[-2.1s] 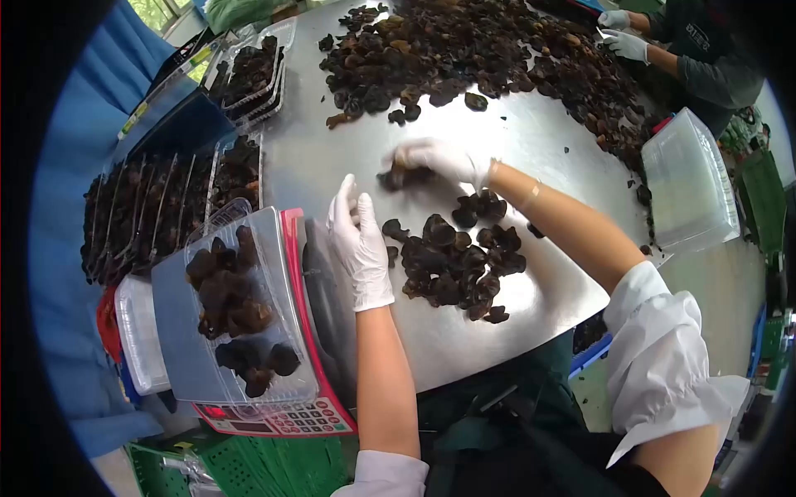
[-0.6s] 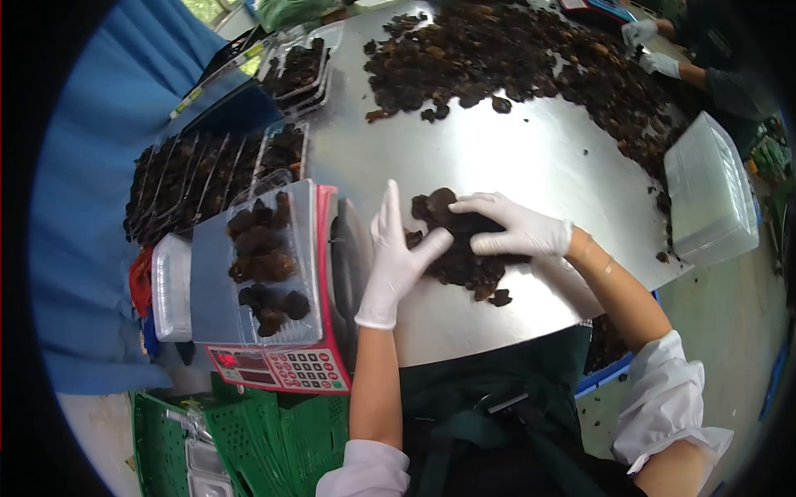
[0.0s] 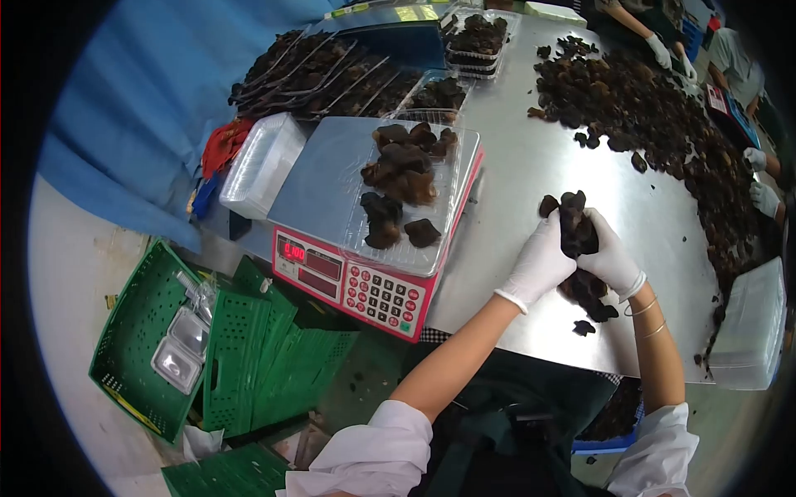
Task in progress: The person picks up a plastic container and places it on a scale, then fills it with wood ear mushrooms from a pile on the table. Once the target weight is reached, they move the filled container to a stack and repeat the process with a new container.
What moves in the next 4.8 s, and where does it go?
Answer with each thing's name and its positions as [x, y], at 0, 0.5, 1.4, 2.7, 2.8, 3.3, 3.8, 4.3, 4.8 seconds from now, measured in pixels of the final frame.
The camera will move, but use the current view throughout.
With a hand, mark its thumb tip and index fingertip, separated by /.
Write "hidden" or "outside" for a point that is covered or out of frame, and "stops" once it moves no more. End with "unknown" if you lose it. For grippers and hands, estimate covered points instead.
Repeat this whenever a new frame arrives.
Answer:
clear plastic tray: hidden hidden hidden [263, 165] [265, 165] [281, 9] [550, 181] stops
large handful of wood ear mushrooms: [576, 230] [487, 172] [411, 169] [405, 187] stops
handful of wood ear mushrooms: hidden [583, 277] [583, 277] [583, 277] [583, 277] [595, 278] [610, 285] [606, 286] [598, 222]
left hand: [569, 254]/[568, 216] [486, 209]/[467, 154] [420, 219]/[379, 159] [253, 180]/[248, 192] [253, 178]/[250, 189] [276, 48]/[285, 46] [563, 230]/[559, 217] [585, 330]/[595, 238] [587, 240]/[592, 207]
right hand: [576, 260]/[573, 215] [503, 206]/[487, 146] [430, 158]/[407, 126] [604, 225]/[596, 210] [596, 215]/[590, 201] [573, 266]/[572, 250] [652, 271]/[641, 257] [593, 344]/[613, 253] [594, 244]/[595, 211]

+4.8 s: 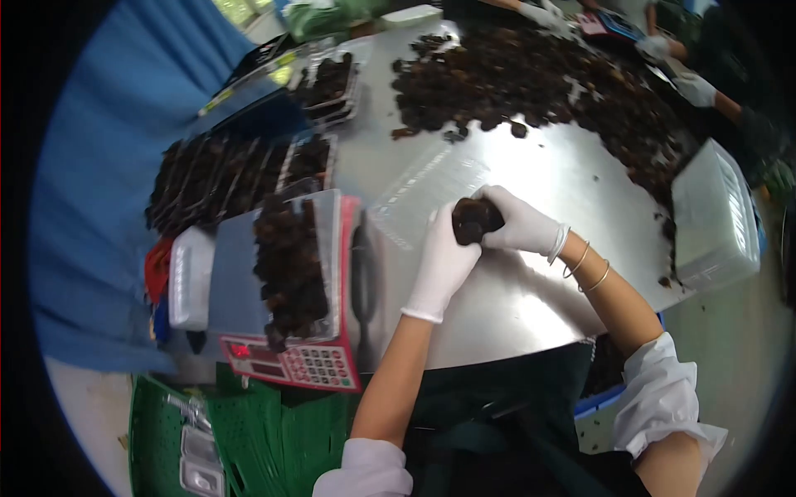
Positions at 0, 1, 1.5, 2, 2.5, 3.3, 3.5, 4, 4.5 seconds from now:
handful of wood ear mushrooms: [474, 219] [433, 202] [416, 196] stops
left hand: [472, 239]/[465, 205] [403, 211]/[394, 201] [375, 211]/[372, 200] [378, 217]/[369, 201] [379, 216]/[375, 204] [399, 206]/[392, 193] [389, 211]/[382, 198] [408, 222]/[403, 202] [290, 353]/[262, 338]
right hand: [482, 239]/[472, 207] [262, 196]/[252, 187] [443, 164]/[426, 153] [323, 191]/[309, 182] [274, 152]/[281, 146] [416, 272]/[398, 239] [423, 291]/[416, 273] [425, 290]/[419, 276] [366, 303]/[340, 294]

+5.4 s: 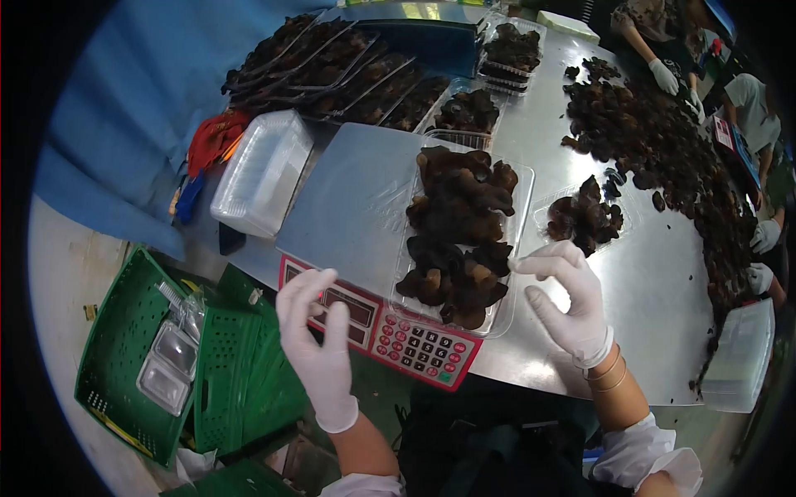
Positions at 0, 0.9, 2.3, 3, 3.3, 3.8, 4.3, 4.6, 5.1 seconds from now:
clear plastic tray: [463, 236] [463, 231] [440, 100] stops
clear plastic tray: [587, 214] [587, 214] [587, 214] [597, 221] [622, 201] [478, 202] stops
large handful of wood ear mushrooms: [460, 234] [461, 231] [446, 102] [446, 102] [446, 102] [446, 102] hidden hidden hidden
handful of wood ear mushrooms: [585, 217] [585, 217] [585, 217] [601, 225] [620, 206] [476, 219] [469, 213] stops
left hand: [339, 306]/[331, 276] [397, 262]/[402, 247] [387, 98]/[385, 98] [572, 363]/[580, 352] [573, 367]/[583, 354] [572, 368]/[581, 356] [590, 353]/[593, 339] [693, 369]/[696, 336] [609, 286]/[615, 253]
right hand: [530, 299]/[517, 267] [526, 250]/[524, 244] [567, 131]/[574, 150] [634, 241]/[627, 246] [656, 220]/[643, 227] [559, 190]/[543, 219] [661, 281]/[682, 264] [673, 294]/[696, 288] [684, 209]/[698, 192]

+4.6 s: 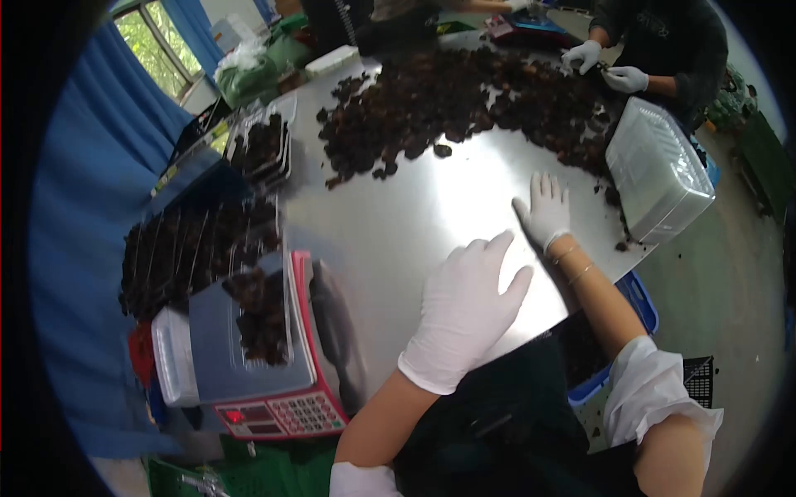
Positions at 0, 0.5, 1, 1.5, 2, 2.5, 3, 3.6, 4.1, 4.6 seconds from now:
handful of wood ear mushrooms: hidden hidden [424, 132] [436, 200] [438, 220] [427, 232] [442, 224] stops
small clump of wood ear mushrooms: hidden hidden hidden hidden hidden hidden [479, 253] [456, 295] [440, 321] [444, 327]
wood ear mushroom piece: hidden hidden hidden hidden hidden [380, 237] [380, 237] [397, 240] [396, 250] [409, 270]
left hand: [522, 272]/[503, 240] [426, 262]/[409, 235] [423, 263]/[410, 235] [401, 238]/[373, 219] [404, 259]/[367, 227] [370, 257]/[357, 236] [369, 251]/[358, 236] [395, 250]/[390, 236] [386, 253]/[382, 242] [386, 276]/[385, 267]
right hand: [515, 204]/[538, 175] [460, 133]/[464, 105] [421, 140]/[420, 125] [442, 257]/[425, 224] [451, 237]/[448, 202] [459, 252]/[450, 248] [477, 189]/[478, 185] [466, 302]/[451, 275] [484, 287]/[478, 266] [475, 322]/[453, 304]

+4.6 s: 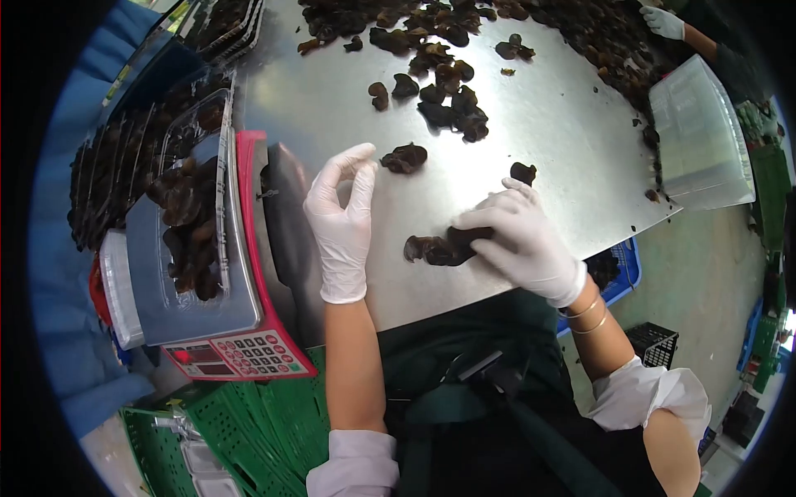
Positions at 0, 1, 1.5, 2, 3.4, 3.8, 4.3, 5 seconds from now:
small clump of wood ear mushrooms: [448, 247] [569, 227] hidden hidden hidden hidden hidden hidden
wood ear mushroom piece: [404, 158] [409, 160] [363, 162] [498, 233] hidden hidden hidden hidden
left hand: [368, 165]/[369, 151] [409, 183]/[416, 156] [353, 171]/[338, 141] [327, 174]/[317, 154] [416, 204]/[398, 161] [378, 194]/[363, 159] [355, 205]/[350, 168] [401, 191]/[375, 158]
right hand: [487, 244]/[463, 215] [565, 231]/[550, 221] [428, 192]/[402, 161] [501, 247]/[502, 236] [454, 148]/[449, 106] [475, 84]/[460, 68] [567, 90]/[567, 71] [505, 97]/[509, 56]

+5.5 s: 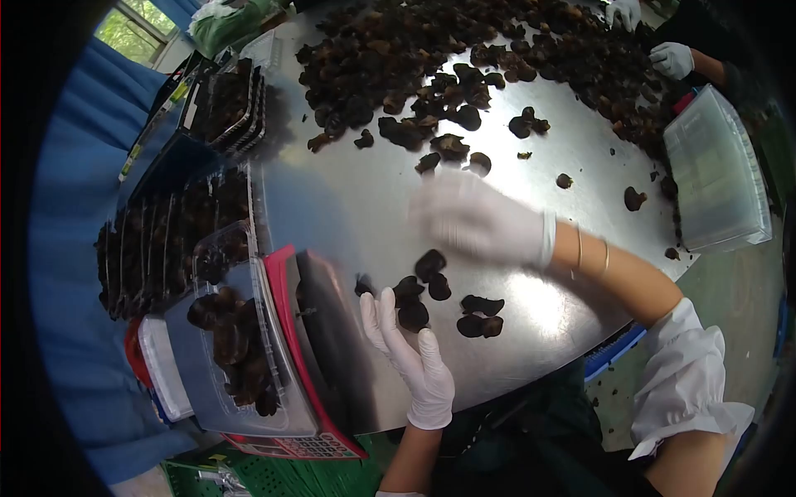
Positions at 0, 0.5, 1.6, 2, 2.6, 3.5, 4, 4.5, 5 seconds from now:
small handful of wood ear mushrooms: [435, 298] [435, 298] [435, 298] [435, 298] [435, 298] [435, 298] [435, 298] [452, 307] [472, 307]
left hand: [420, 328]/[381, 292] [430, 326]/[389, 290] [436, 324]/[398, 286] [439, 323]/[399, 290] [440, 327]/[410, 292] [443, 326]/[414, 296] [403, 335]/[389, 307] [421, 336]/[411, 285] [443, 341]/[435, 296]
right hand: [437, 234]/[416, 219] [496, 129]/[466, 127] [592, 209]/[598, 206] [420, 183]/[411, 165] [613, 248]/[608, 224] [536, 136]/[518, 114] [575, 179]/[571, 144] [466, 325]/[442, 292] [497, 328]/[470, 290]

